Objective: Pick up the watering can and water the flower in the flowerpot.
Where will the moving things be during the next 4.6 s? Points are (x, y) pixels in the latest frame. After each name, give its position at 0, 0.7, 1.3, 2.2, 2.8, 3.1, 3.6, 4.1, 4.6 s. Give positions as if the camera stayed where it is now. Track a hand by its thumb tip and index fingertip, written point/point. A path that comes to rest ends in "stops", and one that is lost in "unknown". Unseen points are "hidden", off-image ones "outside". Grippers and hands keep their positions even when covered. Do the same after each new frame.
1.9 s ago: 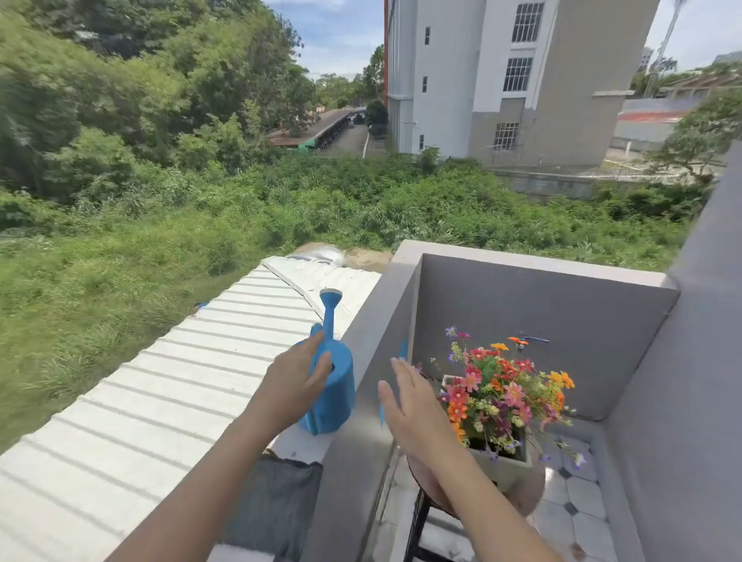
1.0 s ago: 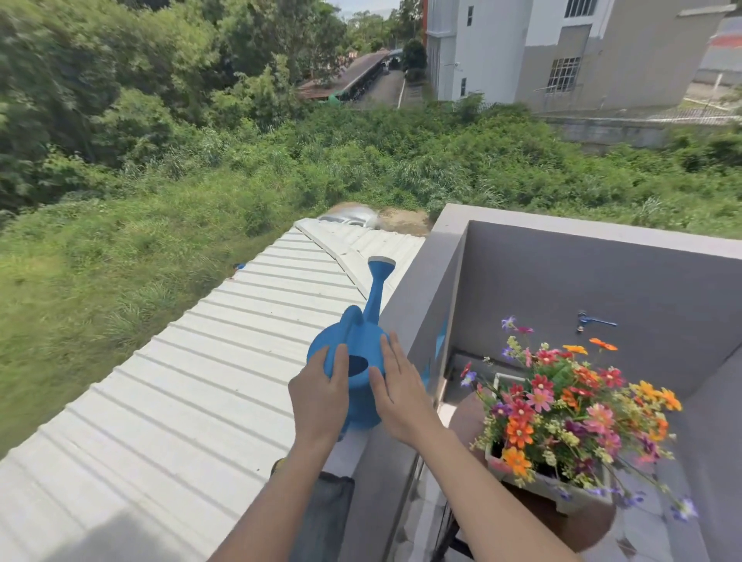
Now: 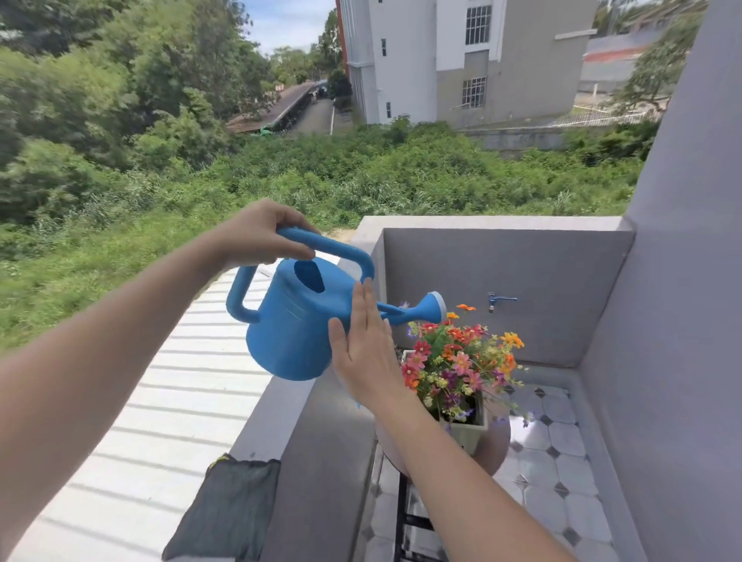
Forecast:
blue watering can: (304, 313) (292, 312) (326, 271) (332, 252) (345, 251) (312, 248) (321, 261) (305, 248) (297, 242)
left hand: (318, 252)/(321, 245) (348, 250)/(340, 241) (393, 215)/(383, 207) (399, 197)/(388, 187) (419, 197)/(409, 188) (389, 196)/(377, 187) (405, 200)/(398, 193) (383, 189)/(371, 182) (371, 182)/(360, 176)
right hand: (332, 318)/(357, 278) (328, 321)/(354, 290) (363, 283)/(390, 261) (367, 262)/(389, 244) (382, 262)/(406, 245) (353, 258)/(377, 242) (363, 274)/(393, 255) (350, 260)/(373, 240) (339, 252)/(364, 234)

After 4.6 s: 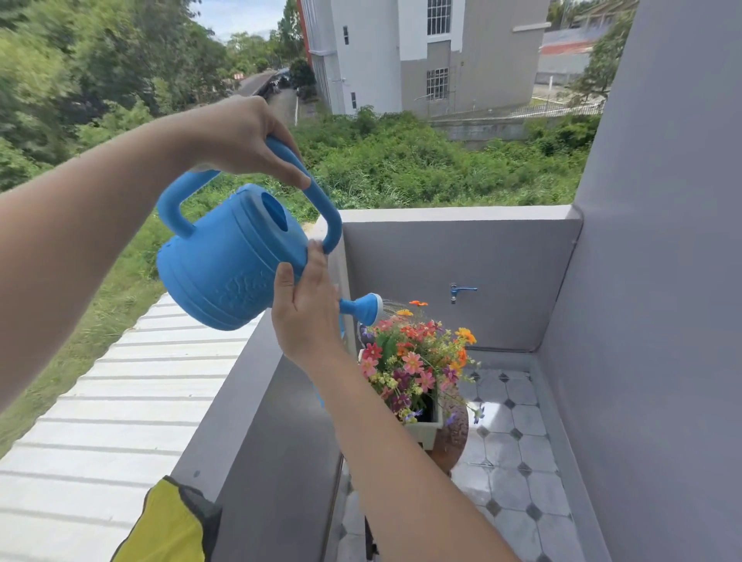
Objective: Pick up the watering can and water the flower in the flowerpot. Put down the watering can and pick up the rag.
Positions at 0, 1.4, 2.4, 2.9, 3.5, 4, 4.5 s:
blue watering can: (232, 255) (236, 276) (273, 283) (244, 367) (223, 376) stops
left hand: (311, 188)/(301, 181) (332, 204)/(320, 195) (304, 200)/(292, 198) (202, 321)/(196, 320) (198, 378)/(181, 369) (219, 379)/(205, 369) (167, 416)/(179, 404)
right hand: (281, 264)/(311, 241) (291, 286)/(325, 260) (313, 277)/(331, 247) (257, 335)/(282, 304) (241, 358)/(248, 339) (257, 356)/(255, 343) (261, 373)/(274, 357)

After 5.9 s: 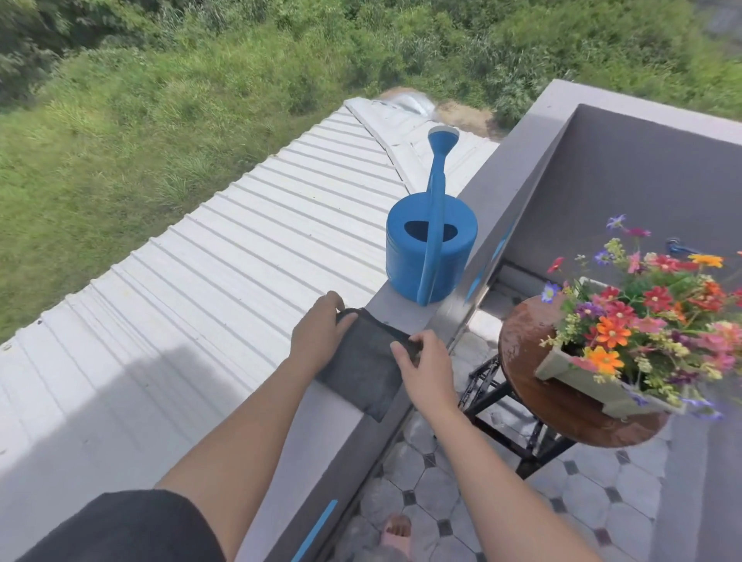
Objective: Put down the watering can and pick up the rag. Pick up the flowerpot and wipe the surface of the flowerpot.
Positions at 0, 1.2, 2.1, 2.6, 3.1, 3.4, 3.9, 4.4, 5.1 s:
dark gray and yellow rag: (365, 362) (365, 347) (504, 395) (523, 367) (524, 318) (547, 301) (583, 317) (578, 351) (595, 374)
pale square flowerpot with colorful flowers: (635, 345) (635, 345) (635, 345) (621, 347) (624, 324) (636, 317) (638, 315) (636, 318) (628, 315)
left hand: (351, 311)/(340, 314) (355, 315)/(348, 321) (502, 354)/(495, 360) (525, 342)/(526, 349) (537, 307)/(532, 313) (539, 284)/(545, 296) (586, 326)/(576, 292) (564, 352)/(590, 338) (576, 375)/(608, 373)
right hand: (395, 342)/(407, 342) (389, 330)/(395, 343) (614, 429)/(604, 429) (608, 384)/(633, 383) (616, 360)/(629, 377) (627, 343)/(644, 367) (637, 340)/(655, 361) stops

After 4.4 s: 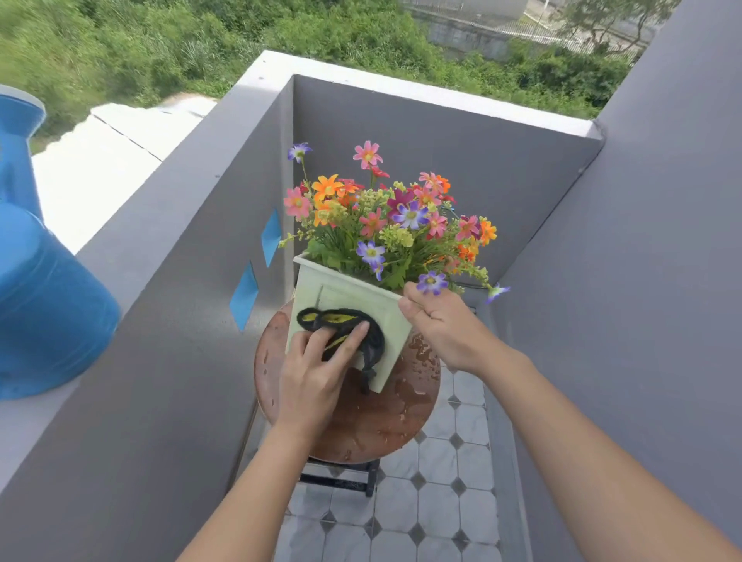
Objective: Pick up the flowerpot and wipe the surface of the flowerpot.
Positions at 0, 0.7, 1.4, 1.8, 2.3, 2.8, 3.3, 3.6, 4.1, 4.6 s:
dark gray and yellow rag: (345, 336) (373, 355) (330, 300) (334, 317) (296, 308) (283, 337) (332, 348) (352, 300) (381, 275) (385, 291)
pale square flowerpot with colorful flowers: (369, 276) (363, 275) (364, 274) (361, 276) (372, 275) (363, 284) (388, 292) (417, 283) (434, 271) (429, 262)
left hand: (343, 339)/(359, 313) (363, 361)/(388, 347) (310, 308)/(338, 276) (338, 329)/(340, 299) (283, 269)/(296, 287) (306, 283)/(293, 289) (345, 292)/(331, 299) (346, 282)/(350, 268) (384, 284)/(382, 260) (387, 300)/(386, 288)
right hand: (401, 296)/(424, 317) (398, 292)/(420, 313) (394, 296)/(418, 316) (396, 297)/(419, 317) (405, 296)/(428, 314) (411, 300)/(398, 304) (383, 311)/(394, 304) (431, 299)/(439, 315) (458, 281)/(465, 308) (456, 273)/(472, 299)

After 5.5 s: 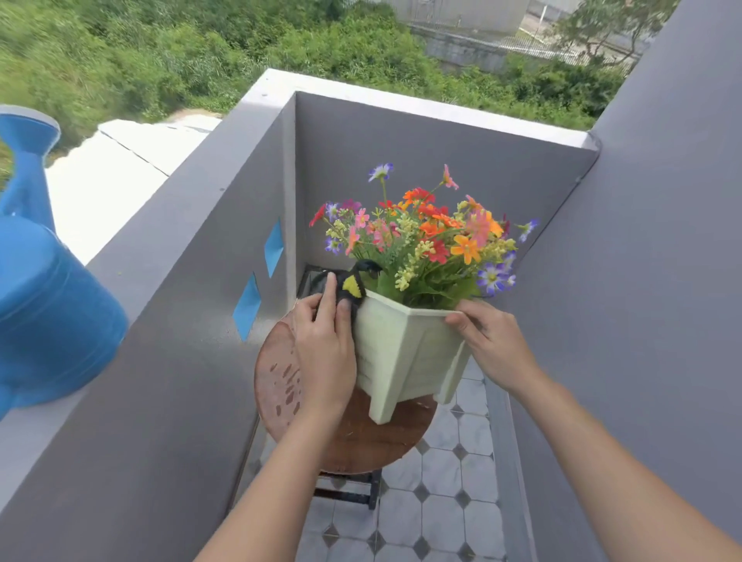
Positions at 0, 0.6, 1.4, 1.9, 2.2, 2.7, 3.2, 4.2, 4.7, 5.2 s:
dark gray and yellow rag: (345, 292) (296, 345) (323, 351) (346, 307) (369, 314) (364, 303) (363, 321) (391, 333) (330, 313) (330, 315)
pale square flowerpot with colorful flowers: (417, 299) (389, 317) (391, 302) (416, 288) (424, 288) (427, 301) (415, 299) (414, 294) (409, 307) (399, 310)
left hand: (336, 295)/(330, 275) (320, 294)/(309, 310) (335, 305)/(325, 323) (355, 282)/(349, 321) (375, 334)/(372, 304) (366, 313)/(360, 284) (348, 313)/(351, 299) (391, 365)/(393, 331) (327, 328)/(318, 301) (319, 327)/(317, 310)
right hand: (451, 309)/(461, 335) (453, 317)/(429, 319) (370, 342)/(393, 324) (396, 314)/(418, 330) (418, 314)/(442, 338) (437, 322)/(461, 346) (428, 325)/(453, 347) (428, 309)/(448, 333) (428, 324)/(450, 348) (417, 332)/(437, 352)

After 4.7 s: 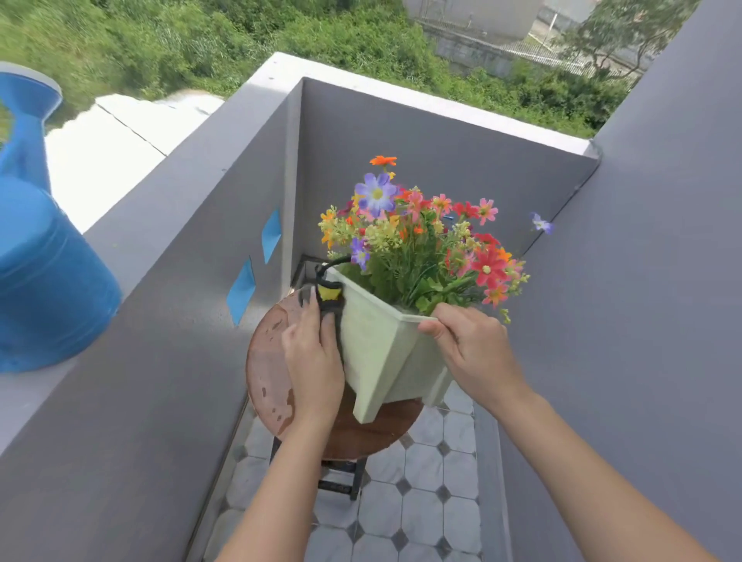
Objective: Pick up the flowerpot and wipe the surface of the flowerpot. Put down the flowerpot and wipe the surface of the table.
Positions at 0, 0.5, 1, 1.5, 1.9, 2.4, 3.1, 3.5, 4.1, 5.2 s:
dark gray and yellow rag: (329, 299) (330, 300) (294, 343) (304, 338) (327, 308) (336, 305) (335, 288) (364, 348) (361, 400) (365, 292)
pale square flowerpot with colorful flowers: (408, 297) (399, 298) (381, 316) (372, 313) (393, 309) (401, 300) (424, 284) (489, 235) (511, 240) (503, 228)
left hand: (326, 313)/(318, 287) (319, 311)/(317, 295) (318, 287)/(306, 314) (307, 299)/(298, 334) (342, 306)/(333, 340) (330, 308)/(342, 311) (330, 274)/(347, 282) (370, 393)/(361, 370) (382, 451)/(379, 423) (396, 292)/(373, 269)
right hand: (426, 313)/(445, 339) (415, 320)/(432, 342) (436, 336)/(430, 349) (427, 363)/(441, 332) (398, 341)/(426, 323) (423, 327)/(456, 343) (458, 323)/(479, 319) (496, 278)/(530, 300) (522, 279)/(549, 305) (508, 266)/(533, 289)

